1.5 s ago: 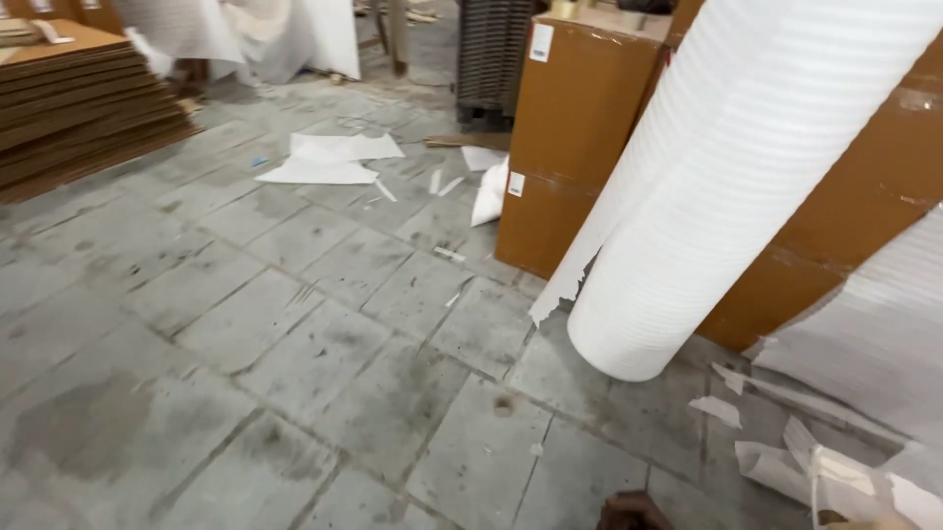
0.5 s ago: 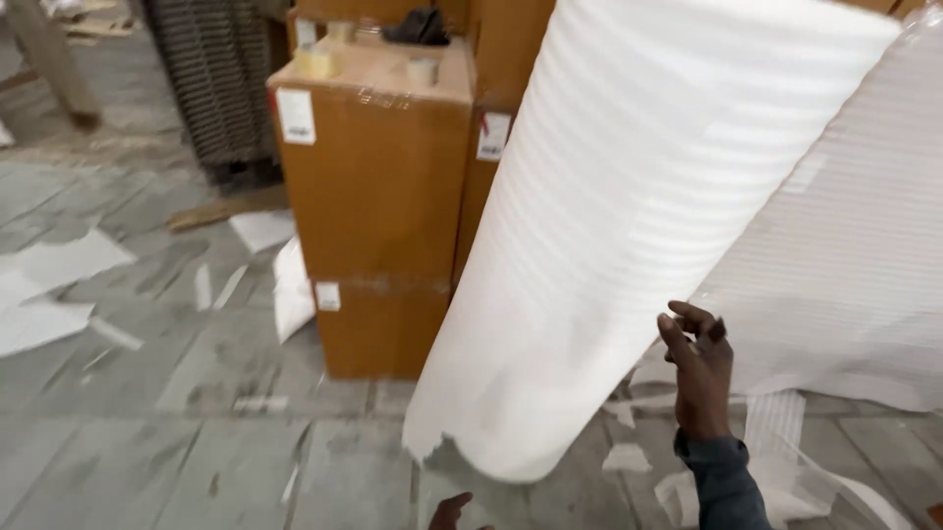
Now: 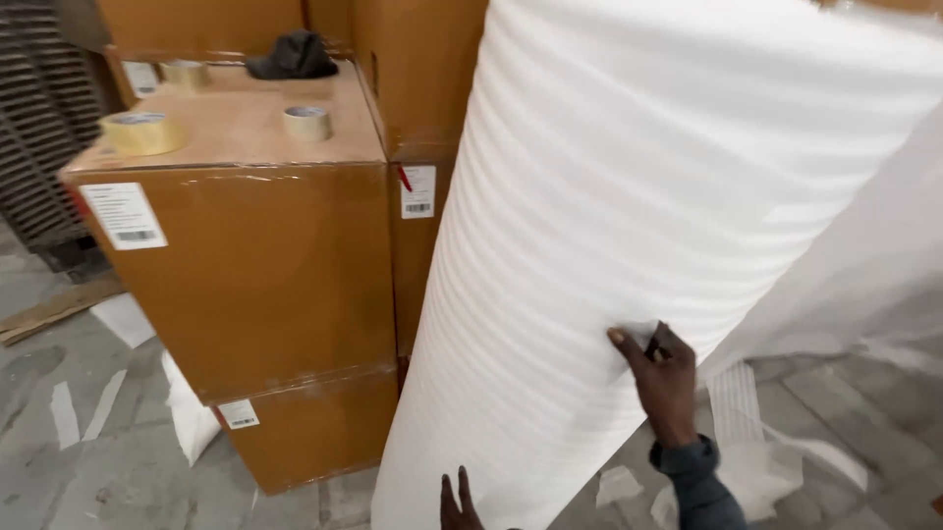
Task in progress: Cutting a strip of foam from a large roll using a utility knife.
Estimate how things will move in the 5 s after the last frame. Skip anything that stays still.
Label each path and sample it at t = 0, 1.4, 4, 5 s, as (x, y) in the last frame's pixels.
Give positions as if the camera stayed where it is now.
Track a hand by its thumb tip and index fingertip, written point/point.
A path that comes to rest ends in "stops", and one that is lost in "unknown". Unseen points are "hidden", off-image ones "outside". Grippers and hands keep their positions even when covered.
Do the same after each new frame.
large white foam roll: (597, 280) (511, 243) (376, 450) outside
thin utility knife blade: (654, 344) (573, 238) hidden outside
left hand: (515, 512)/(458, 465) (485, 371)/(482, 367) (275, 264)/(243, 234) outside
right hand: (617, 330)/(631, 330) (537, 231)/(562, 252) (408, 354)/(417, 353) outside

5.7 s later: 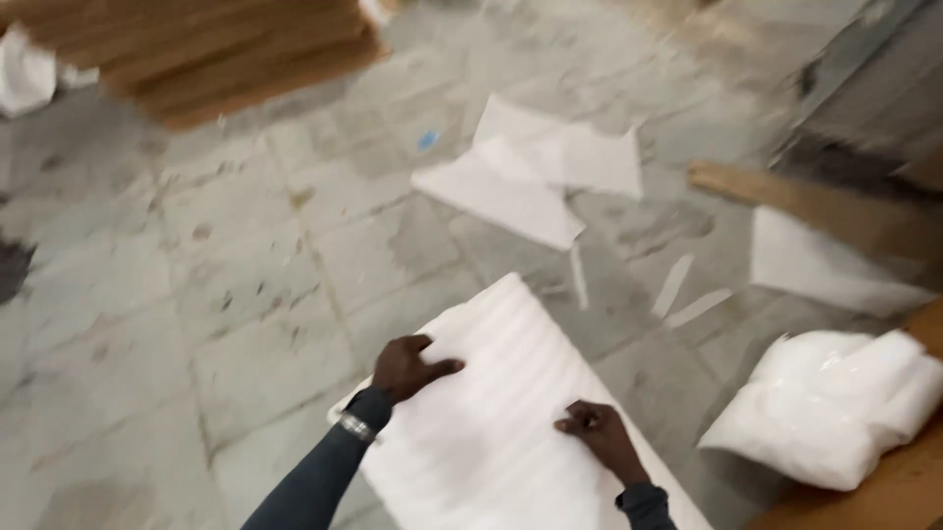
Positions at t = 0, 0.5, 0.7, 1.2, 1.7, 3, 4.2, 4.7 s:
large white foam roll: (516, 449) (507, 524) outside (478, 513) (454, 495) (454, 497) (454, 500) (458, 507)
thin utility knife blade: (588, 421) (559, 496) (561, 508) (500, 452) (466, 425) (480, 423) (479, 428) (469, 461)
left hand: (460, 369)/(433, 358) (454, 446)/(432, 424) (458, 448)/(434, 424) (457, 453)/(433, 430) (449, 445)/(427, 424) (449, 450)/(429, 431) (451, 449)/(430, 432) (444, 455)/(438, 428)
right hand: (559, 428)/(582, 432) (539, 503)/(557, 510) (537, 513)/(553, 515) (484, 453)/(489, 433) (451, 426)/(452, 408) (461, 427)/(466, 406) (460, 430)/(463, 409) (454, 465)/(457, 455)

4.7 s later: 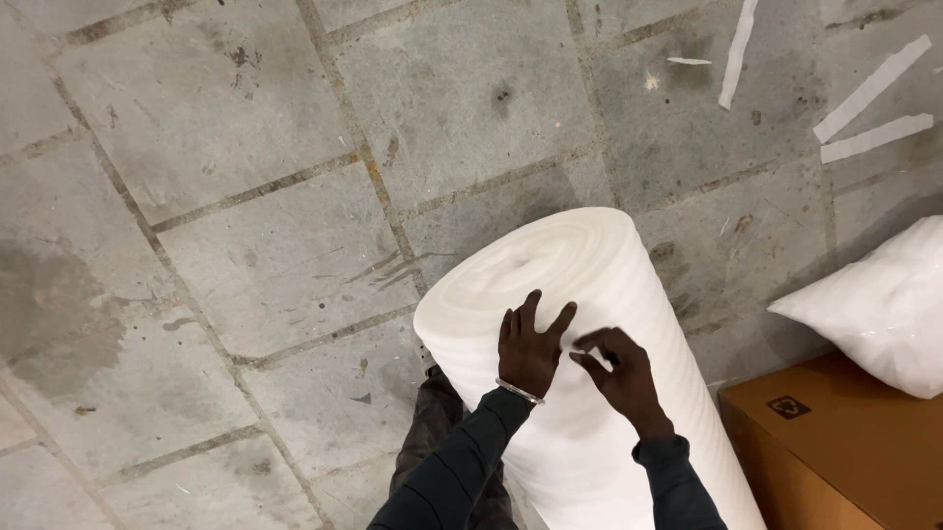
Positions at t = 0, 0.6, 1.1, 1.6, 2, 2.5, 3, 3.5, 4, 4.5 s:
large white foam roll: (592, 409) (588, 403) (605, 397) (625, 385) (626, 383) (625, 381) (622, 378) (617, 377) (605, 378) (601, 375)
thin utility knife blade: (604, 353) (613, 321) (637, 334) (631, 325) (631, 316) (623, 317) (613, 349) (598, 301) (602, 315) (594, 294)
left hand: (568, 338)/(563, 306) (570, 339)/(567, 312) (561, 339)/(552, 306) (553, 340)/(549, 317) (553, 340)/(551, 321) (552, 341)/(554, 320) (545, 341)/(560, 317) (536, 342)/(560, 321) (534, 343)/(561, 324) (542, 341)/(565, 325)
right hand: (581, 352)/(587, 343) (589, 315)/(593, 288) (609, 319)/(621, 298) (597, 316)/(612, 292) (599, 310)/(604, 287) (591, 312)/(596, 292) (605, 338)/(593, 323) (581, 299)/(578, 275) (584, 311)/(588, 301) (579, 292)/(574, 271)

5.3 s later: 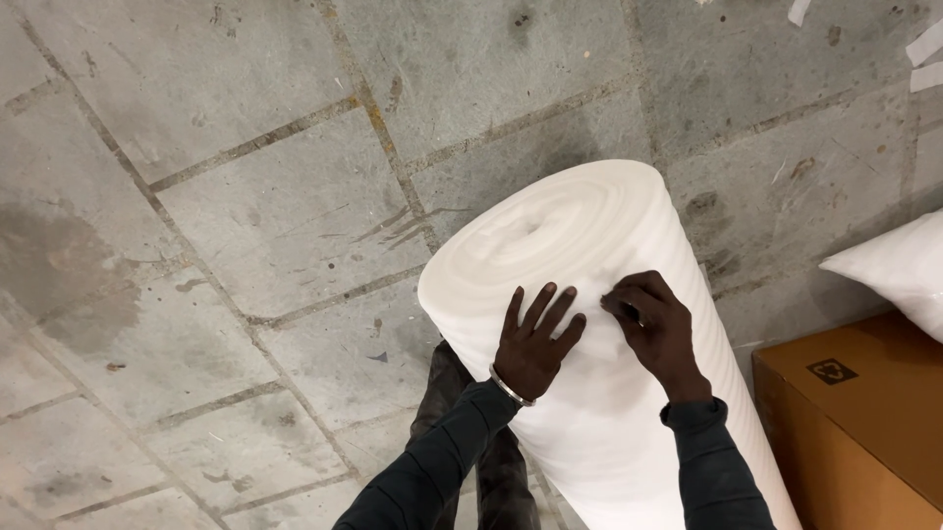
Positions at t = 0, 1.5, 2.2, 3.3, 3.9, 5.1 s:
left hand: (552, 334)/(580, 318) (571, 338)/(579, 325) stops
right hand: (605, 305)/(611, 297) (611, 291)/(595, 270) (620, 296)/(603, 284) (624, 303)/(601, 285) (623, 305)/(593, 273) (624, 306)/(594, 273)

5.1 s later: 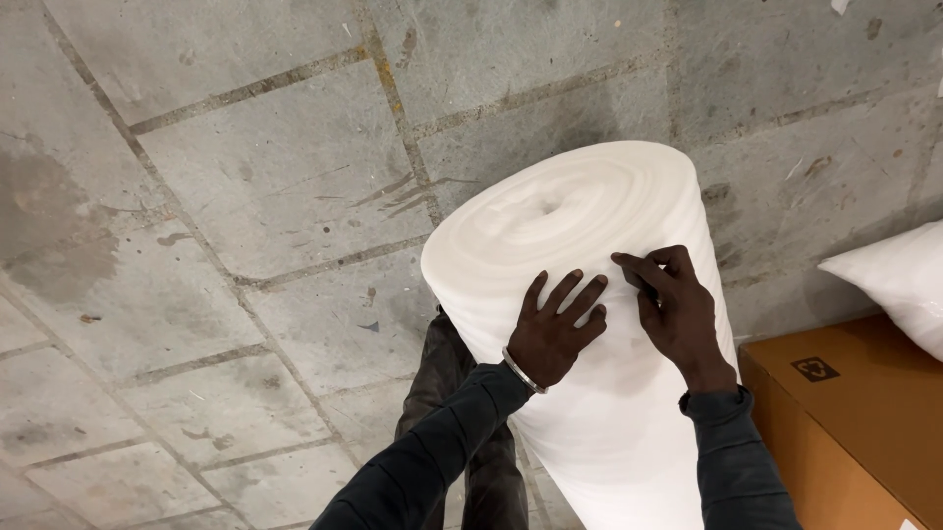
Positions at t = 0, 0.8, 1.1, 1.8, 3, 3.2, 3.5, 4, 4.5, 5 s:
large white foam roll: (610, 365) (608, 367) (608, 368) (614, 369) (601, 369) (595, 366) (588, 368) (566, 367) (563, 373) (572, 372)
thin utility knife blade: (644, 286) (642, 283) (634, 276) (628, 268) (564, 315) (568, 321) (554, 316) (530, 296) stops
left hand: (589, 325)/(598, 315) (592, 325)/(599, 314) (601, 313)/(613, 291) (594, 299)/(600, 262) (491, 306)/(472, 269) (497, 307)/(478, 274) (508, 308)/(493, 289) (510, 306)/(506, 287) (511, 302)/(507, 280) (504, 304)/(507, 282)
right hand: (644, 292)/(617, 256) (642, 288)/(624, 261) (638, 285)/(623, 259) (634, 280)/(621, 255) (509, 338)/(567, 293) (529, 344)/(574, 295) (555, 341)/(544, 308) (533, 324)/(537, 304) (529, 318)/(534, 301) (532, 324)/(536, 311)

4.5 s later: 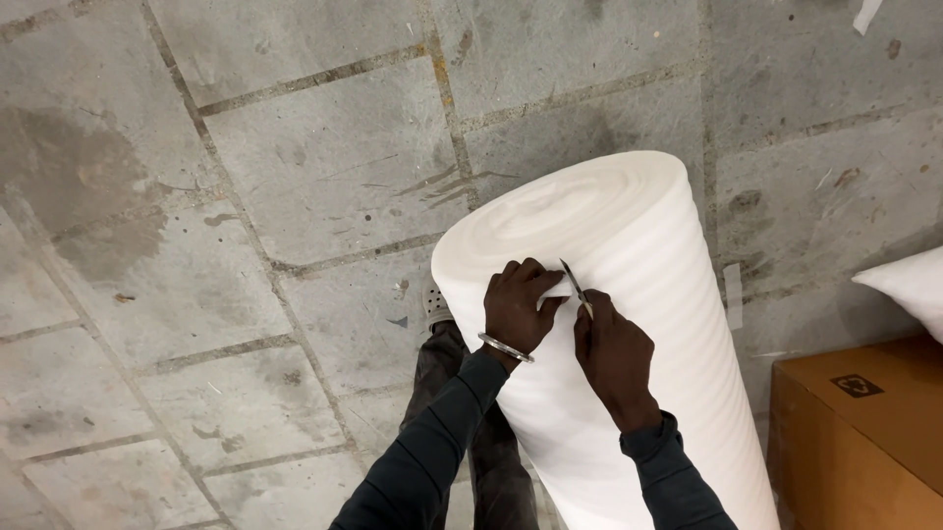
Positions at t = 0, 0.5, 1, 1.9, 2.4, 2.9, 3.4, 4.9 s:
large white foam roll: (616, 365) (624, 365) (629, 369) (642, 376) (646, 380) (652, 386) (657, 387) (667, 384)
thin utility knife blade: (576, 289) (579, 294) (579, 297) (607, 347) (577, 307) (590, 328) (581, 311) (592, 315)
left hand: (565, 296)/(561, 275) (556, 299)/(561, 277) (564, 309)/(545, 274) (557, 319)/(549, 284) (558, 318)/(538, 286) (555, 319)/(534, 286) (552, 321)/(541, 289) (572, 315)/(554, 297)
right hand: (583, 311)/(588, 295) (584, 318)/(590, 305) (587, 320)/(592, 305) (609, 365)/(616, 351) (588, 333)/(593, 324) (600, 357)/(605, 343) (591, 339)/(598, 322) (598, 332)/(599, 313)

